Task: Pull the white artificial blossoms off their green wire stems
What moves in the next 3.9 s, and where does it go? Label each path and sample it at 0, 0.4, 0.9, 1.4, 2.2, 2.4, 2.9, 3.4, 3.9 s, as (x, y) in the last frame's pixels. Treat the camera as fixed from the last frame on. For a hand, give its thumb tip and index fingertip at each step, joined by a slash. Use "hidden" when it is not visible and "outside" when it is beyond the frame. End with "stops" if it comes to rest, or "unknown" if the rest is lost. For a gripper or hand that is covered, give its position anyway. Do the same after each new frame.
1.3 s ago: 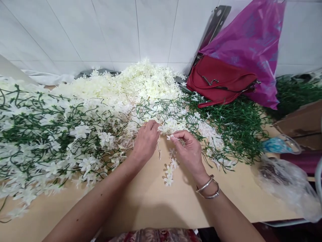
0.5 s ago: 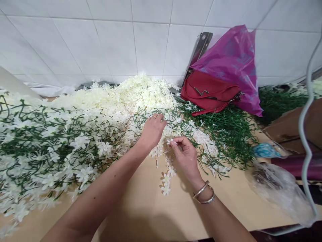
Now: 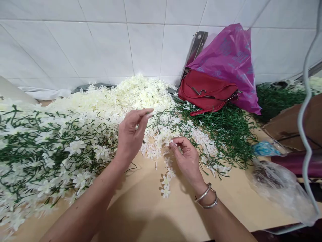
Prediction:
green wire stem: (137, 128) (143, 168) (141, 171) (141, 176) (143, 177) (144, 177) (148, 176) (149, 177) (148, 175)
white artificial blossom: (170, 142) (162, 150) (163, 149) (191, 238) (160, 154) (159, 156) (157, 159) (160, 157) (159, 160)
left hand: (151, 118)/(154, 112) (155, 153)/(156, 151) (151, 152)/(153, 150) (155, 154)/(155, 155) (155, 154)/(156, 156) (156, 156)/(157, 157) (157, 158)/(158, 159) (159, 158)/(160, 157) (158, 159)/(158, 161)
right hand: (171, 143)/(171, 144) (163, 148)/(163, 148) (164, 147)/(165, 148) (188, 233)/(190, 239) (161, 154)/(161, 154) (160, 155)/(161, 155) (157, 157)/(159, 158) (160, 157)/(164, 155) (159, 159)/(163, 158)

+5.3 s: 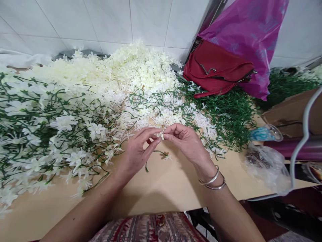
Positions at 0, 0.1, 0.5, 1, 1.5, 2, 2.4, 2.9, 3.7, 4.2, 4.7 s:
green wire stem: (151, 152) (151, 152) (151, 152) (151, 152) (151, 152) (151, 152) (151, 152) (151, 152) (150, 151) (157, 159) (151, 157)
white artificial blossom: (168, 157) (168, 157) (168, 157) (168, 157) (168, 157) (168, 157) (168, 157) (168, 157) (168, 157) (168, 158) (160, 158)
white artificial blossom: hidden hidden hidden (178, 132) (159, 136) (160, 133) (158, 131) (161, 133) (169, 131) (172, 132) (160, 140)
left hand: (158, 139)/(162, 132) (158, 139)/(160, 136) (155, 134)/(149, 133) (154, 131)/(152, 132) (155, 134)/(154, 133) (156, 138)/(159, 136) (155, 137)/(157, 133) (156, 138)/(160, 135) (139, 161)/(147, 169) (160, 159)/(160, 162) (152, 144)/(153, 147)
right hand: (164, 134)/(166, 134) (162, 135)/(164, 135) (165, 133)/(165, 132) (169, 129)/(166, 131) (161, 135)/(161, 135) (159, 135)/(160, 127) (158, 134)/(160, 127) (160, 134)/(160, 128) (168, 130)/(171, 131) (170, 131)/(173, 131) (158, 139)/(161, 139)

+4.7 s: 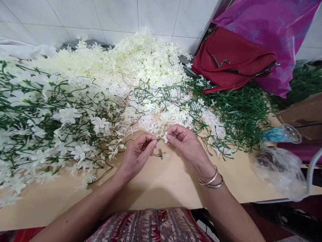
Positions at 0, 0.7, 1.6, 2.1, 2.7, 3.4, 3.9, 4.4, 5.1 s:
green wire stem: (155, 154) (147, 168) (148, 166) (149, 163) hidden hidden hidden hidden hidden
white artificial blossom: (165, 156) (153, 175) (156, 172) (158, 170) hidden hidden hidden hidden hidden
white artificial blossom: (165, 137) (160, 144) (159, 142) (158, 145) hidden hidden hidden hidden hidden
white artificial blossom: hidden hidden hidden hidden hidden hidden (178, 126) (164, 129) (165, 128)
left hand: (156, 141)/(158, 144) (156, 144)/(156, 150) (155, 142)/(157, 148) (155, 144)/(157, 151) (81, 117)/(68, 92) (152, 128)/(155, 130) (158, 125)/(156, 122) (163, 129)/(159, 130) (162, 133)/(163, 129)
right hand: (164, 136)/(166, 136) (158, 144)/(162, 143) (159, 142)/(160, 140) (157, 145)/(160, 145) (171, 131)/(172, 130) (166, 135)/(164, 141) (181, 124)/(176, 122) (166, 133)/(168, 129) (165, 132)/(169, 125)

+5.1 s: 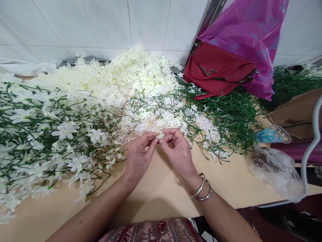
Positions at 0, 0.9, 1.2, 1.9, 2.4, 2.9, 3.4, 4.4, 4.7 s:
green wire stem: hidden hidden hidden hidden hidden (164, 127) (157, 142) (155, 159) (156, 161)
white artificial blossom: (160, 135) (172, 131) (182, 126) (198, 120) (200, 120) (187, 126) (161, 152) (163, 145) (162, 146)
left hand: (157, 140)/(159, 136) (154, 139)/(154, 134) (153, 132)/(156, 128) (151, 122)/(152, 124) (183, 144)/(183, 145) (160, 132)/(159, 128) (155, 140)/(156, 129) (154, 145)/(157, 144) (156, 148)/(159, 146)
right hand: (160, 139)/(163, 132) (172, 131)/(176, 132) (182, 127)/(186, 127) (198, 122)/(202, 124) (201, 121)/(205, 124) (186, 125)/(190, 126) (161, 149)/(165, 150) (162, 145)/(163, 143) (161, 146)/(163, 145)

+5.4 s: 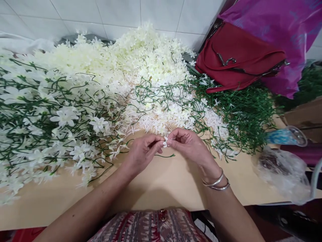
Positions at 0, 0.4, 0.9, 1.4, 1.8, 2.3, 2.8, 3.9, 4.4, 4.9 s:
green wire stem: (160, 155) (158, 155) (157, 156) (160, 155) (165, 166) (163, 165) (172, 165) (163, 163) stops
white artificial blossom: (165, 143) (166, 143) (164, 144) (169, 140) (177, 152) (171, 154) (177, 154) stops
white artificial blossom: hidden hidden hidden hidden hidden hidden hidden (158, 108) (168, 119) (170, 126)
left hand: (162, 143)/(165, 145) (163, 143)/(164, 142) (164, 142)/(164, 144) (167, 138)/(166, 141) (168, 148)/(170, 151) (163, 149)/(167, 150) (172, 166)/(170, 164) (155, 109)/(157, 111) (168, 122)/(160, 123) (170, 125)/(166, 127)
right hand: (165, 142)/(168, 142) (166, 142)/(168, 142) (164, 142)/(168, 142) (172, 135)/(173, 133) (184, 125)/(184, 125) (176, 131)/(170, 130) (182, 126)/(181, 126) (184, 127)/(179, 127) (176, 129)/(176, 124) (176, 131)/(170, 132)

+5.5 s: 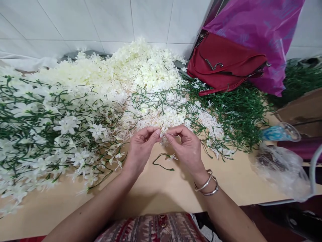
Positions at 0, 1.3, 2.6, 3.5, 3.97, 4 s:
green wire stem: (153, 163) (153, 163) (159, 152) (154, 159) stops
white artificial blossom: (173, 157) (173, 157) (172, 149) (166, 155) stops
white artificial blossom: (163, 133) (168, 133) (178, 129) (163, 143) (161, 146) (161, 146)
left hand: (163, 131)/(162, 131) (163, 136)/(165, 134) (168, 152)/(168, 151) (160, 145)/(160, 148) stops
right hand: (167, 134)/(168, 136) (170, 133)/(171, 135) (176, 128)/(179, 128) (162, 143)/(165, 144) (159, 145)/(162, 146) (159, 145)/(162, 146)

